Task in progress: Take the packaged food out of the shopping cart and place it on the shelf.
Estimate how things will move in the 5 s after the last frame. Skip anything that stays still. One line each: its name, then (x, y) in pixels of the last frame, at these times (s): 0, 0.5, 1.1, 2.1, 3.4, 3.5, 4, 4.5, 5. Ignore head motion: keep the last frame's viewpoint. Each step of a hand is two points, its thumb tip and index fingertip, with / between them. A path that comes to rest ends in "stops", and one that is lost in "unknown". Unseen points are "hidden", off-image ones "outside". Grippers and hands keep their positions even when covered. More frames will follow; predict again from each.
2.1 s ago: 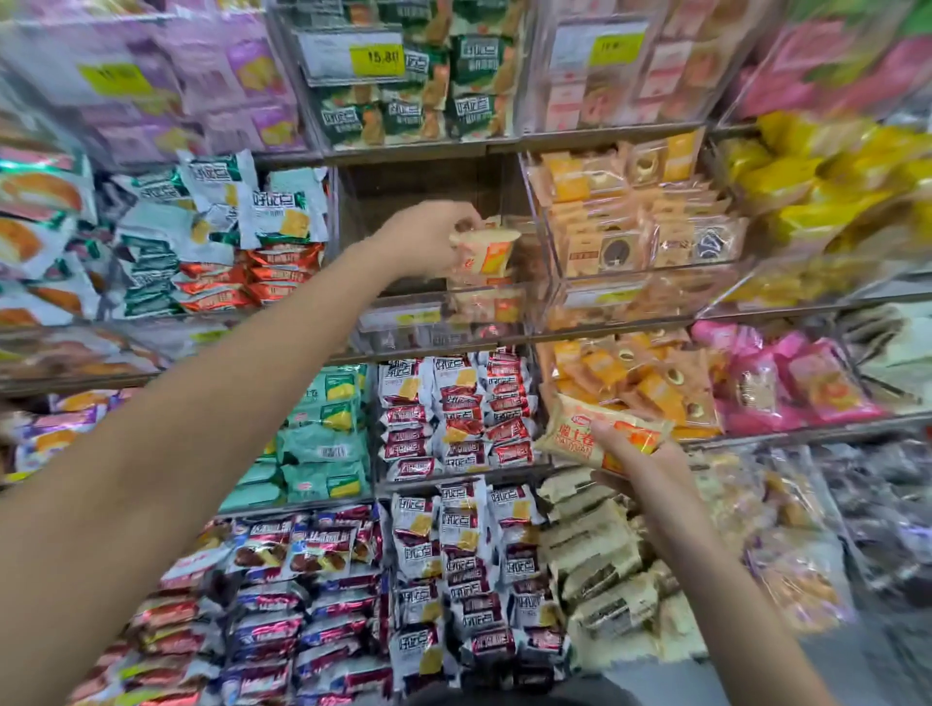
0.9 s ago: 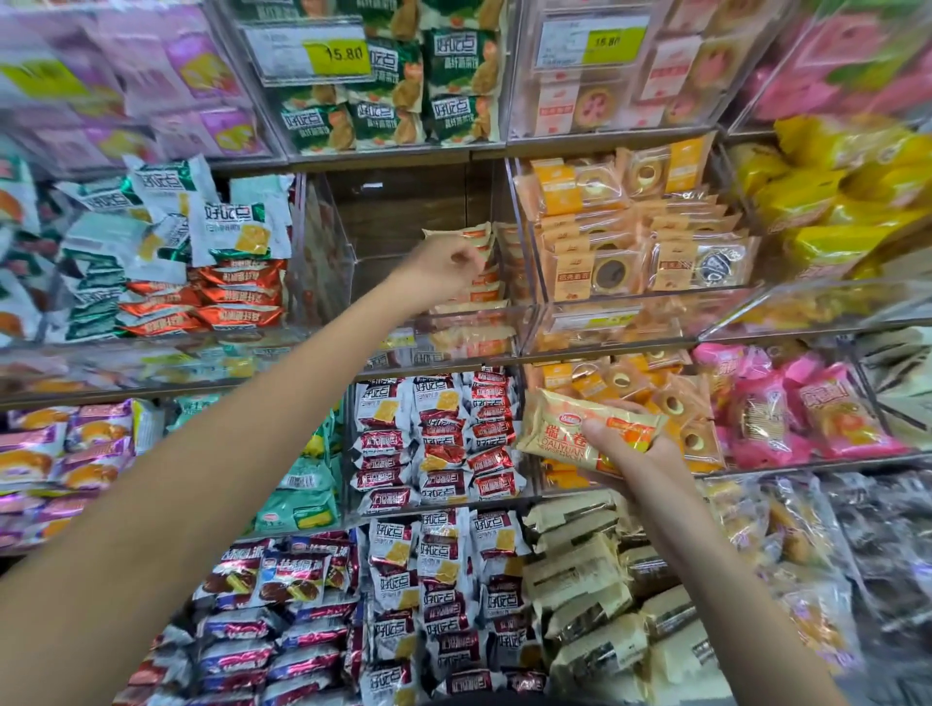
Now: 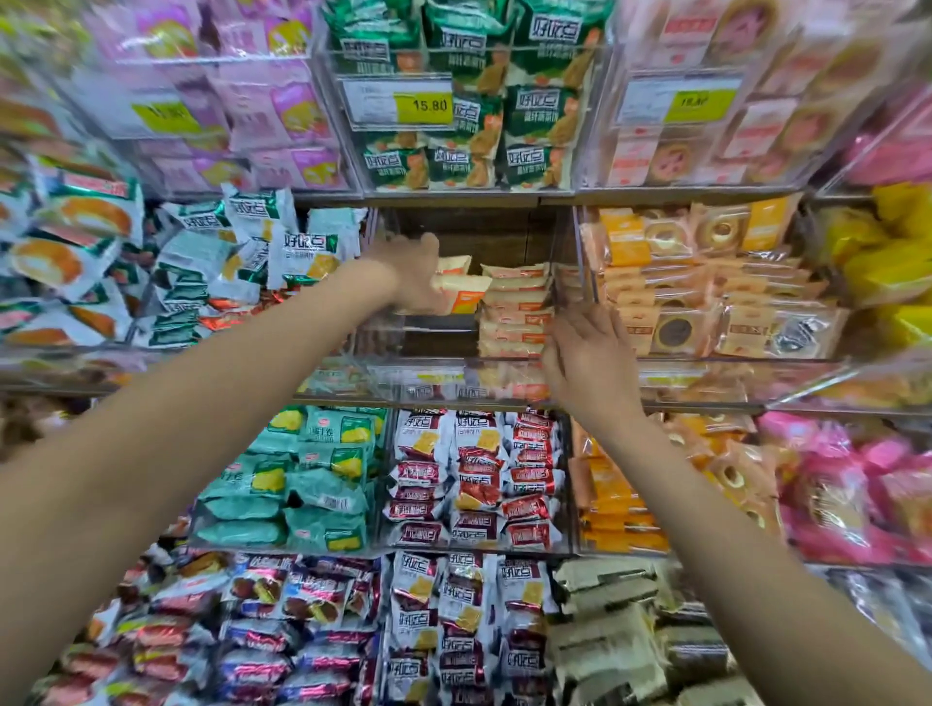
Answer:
pair of beige and orange Swiss roll packets: (451, 288) (447, 295) (446, 301) (452, 288) (453, 289) (456, 288) (454, 321) hidden hidden
left hand: (450, 298)/(422, 255) (440, 287)/(444, 273) (444, 311)/(461, 268) (443, 291)/(457, 272) (443, 296)/(447, 272) (454, 286)/(457, 270) (523, 513)/(543, 511) outside outside
right hand: (553, 339)/(553, 337) (551, 332)/(556, 334) (551, 333)/(553, 334) (552, 336)/(555, 338) (553, 333)/(555, 338) (554, 332)/(553, 341) (635, 516)/(607, 509) outside outside

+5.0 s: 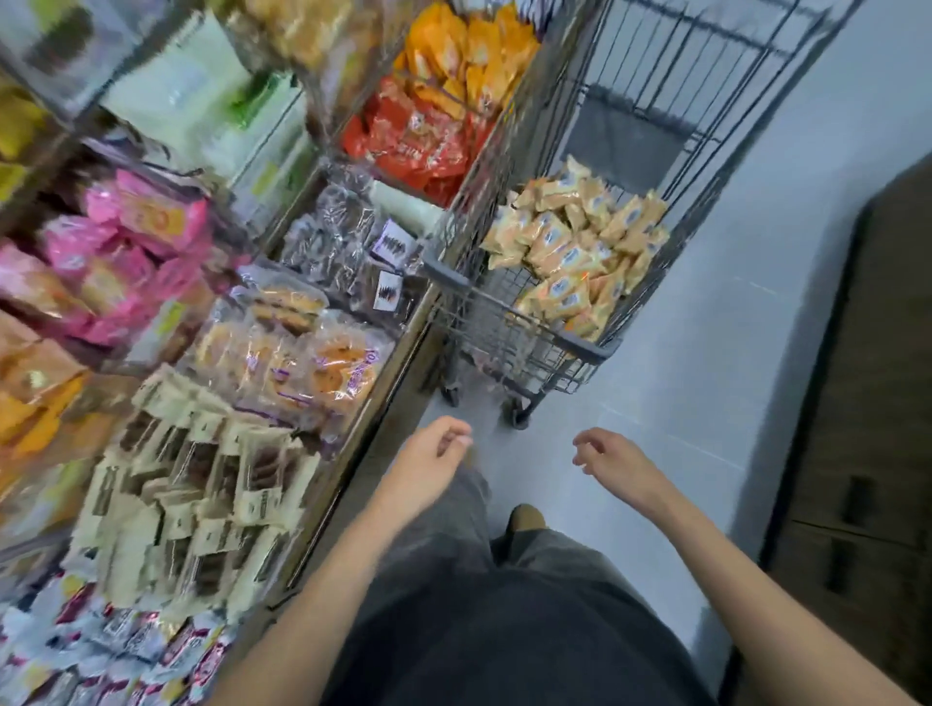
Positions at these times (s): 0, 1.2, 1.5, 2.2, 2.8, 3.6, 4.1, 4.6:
beige and orange Swiss roll packet: hidden (528, 301) (565, 272) (600, 290) (610, 285) (630, 283) (623, 287) (656, 312)
beige and orange Swiss roll packet: hidden (557, 276) (557, 276) (551, 300) (580, 248) (610, 295) (604, 299) (635, 320)
beige and orange Swiss roll packet: hidden (572, 294) (572, 294) (572, 294) (572, 294) (572, 294) (572, 294) (588, 307)
left hand: (464, 439)/(475, 434) (524, 316)/(512, 307) (557, 286)/(559, 265) (551, 312)/(535, 294) (580, 253)/(577, 244) (614, 254)/(625, 253) (608, 244)/(603, 280) (592, 323)/(613, 299)
right hand: (585, 448)/(571, 454) (576, 298)/(566, 303) (590, 255)/(580, 269) (608, 279)/(615, 272) (623, 274)/(623, 271) (625, 284)/(633, 271) (605, 266)/(614, 284) (639, 306)/(663, 311)

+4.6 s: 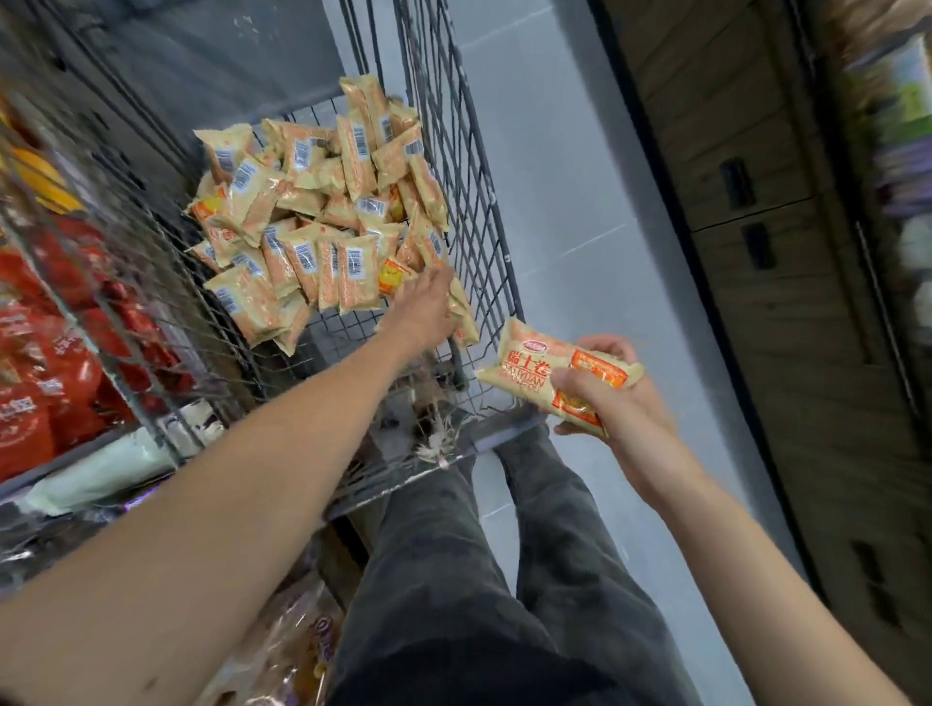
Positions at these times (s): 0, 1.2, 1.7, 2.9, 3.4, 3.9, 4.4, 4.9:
beige and orange Swiss roll packet: (568, 360) (481, 669) outside hidden hidden hidden hidden outside
beige and orange Swiss roll packet: (550, 381) (489, 641) outside hidden hidden outside hidden outside
beige and orange Swiss roll packet: (433, 296) outside outside outside outside hidden hidden hidden
left hand: (458, 319)/(448, 266) outside outside outside outside unknown
right hand: (545, 373)/(572, 345) (491, 690)/(483, 655) outside unknown

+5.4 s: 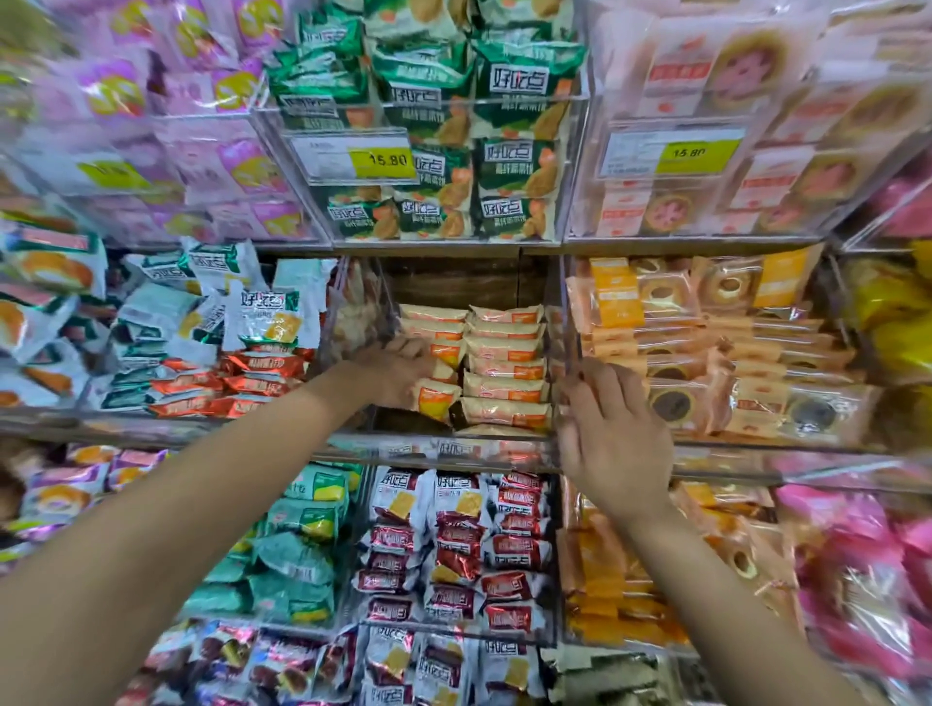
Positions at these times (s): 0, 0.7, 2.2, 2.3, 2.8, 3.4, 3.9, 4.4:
left hand: (412, 398)/(432, 365) (438, 389)/(429, 371) outside outside unknown
right hand: (569, 404)/(570, 379) (573, 406)/(573, 386) outside outside unknown

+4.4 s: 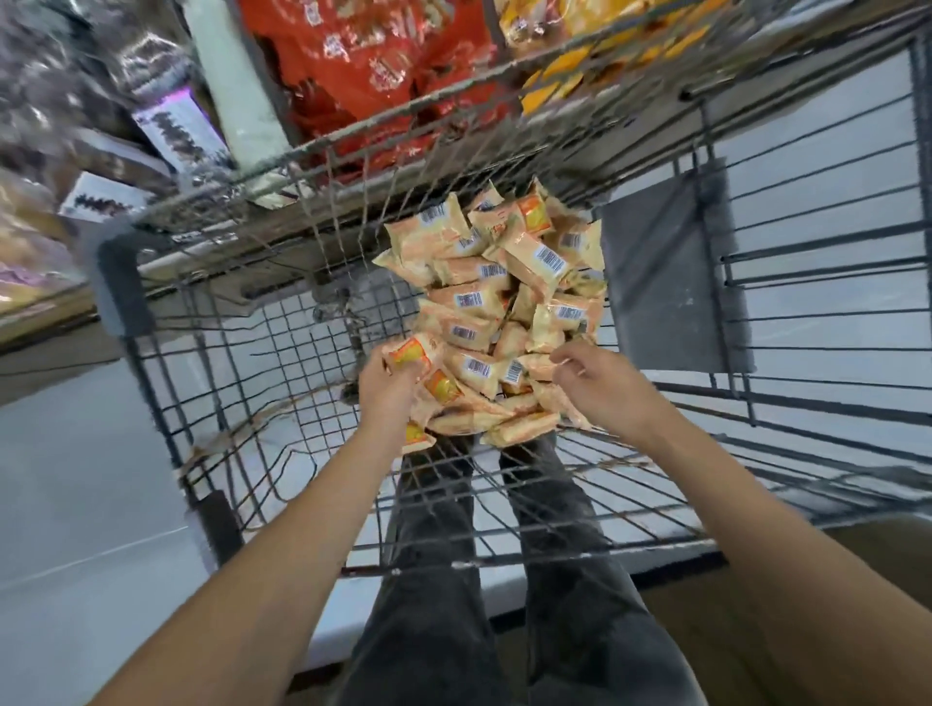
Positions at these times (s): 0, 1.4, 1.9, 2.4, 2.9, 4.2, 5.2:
beige and orange Swiss roll packet: (412, 355) (583, 378) (571, 371) (569, 374) (568, 384) (606, 385) (149, 699)
beige and orange Swiss roll packet: (454, 329) (439, 326) (457, 372) (478, 381) (553, 388) (594, 394) (200, 645)
beige and orange Swiss roll packet: hidden hidden hidden hidden (466, 349) (491, 351) outside
left hand: (419, 360)/(406, 351) (464, 306)/(426, 331) (454, 388)/(439, 360) (467, 393)/(452, 359) (561, 398)/(558, 369) (496, 356)/(463, 305) outside
right hand: (559, 365)/(545, 360) (588, 363)/(588, 352) (577, 367)/(570, 347) (575, 382)/(579, 350) (561, 381)/(553, 364) (593, 397)/(605, 351) outside/(103, 661)

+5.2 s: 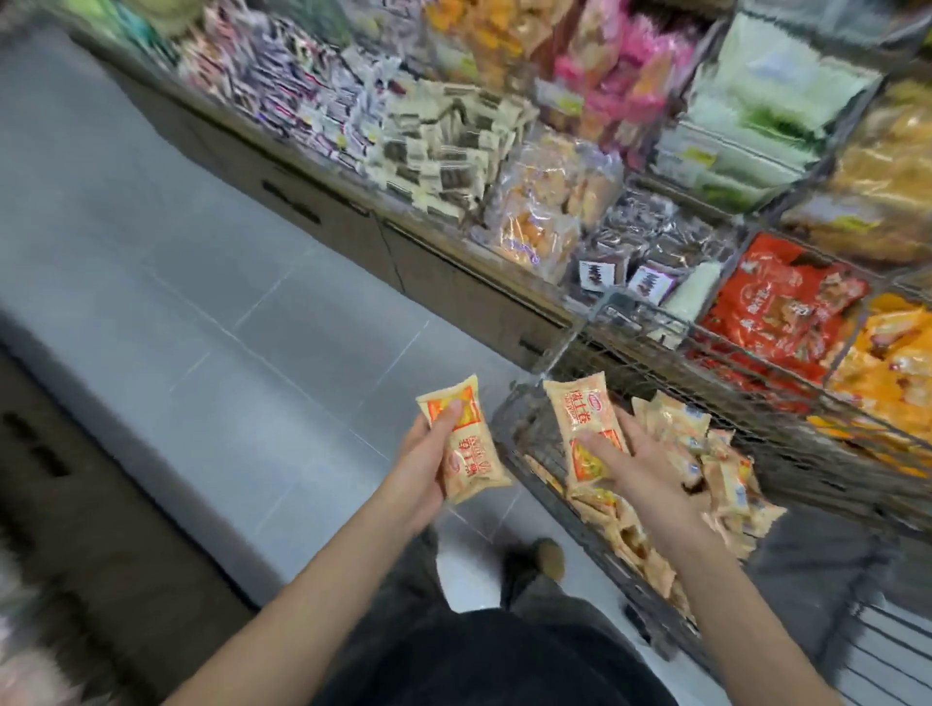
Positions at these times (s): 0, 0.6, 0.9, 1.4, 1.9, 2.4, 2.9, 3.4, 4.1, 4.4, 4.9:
beige and orange Swiss roll packet: (587, 428) (319, 297) (346, 196) outside outside outside outside outside outside outside outside
beige and orange Swiss roll packet: (582, 435) (316, 303) (343, 201) outside outside outside outside outside outside outside outside
beige and orange Swiss roll packet: (463, 438) (166, 323) (221, 221) outside outside outside outside outside outside outside hidden
left hand: (459, 404)/(470, 408) (157, 321)/(170, 314) (204, 209)/(215, 212) outside outside outside outside outside outside outside outside
right hand: (578, 428)/(596, 403) (306, 298)/(326, 284) (328, 187)/(362, 180) outside outside outside outside outside outside outside outside

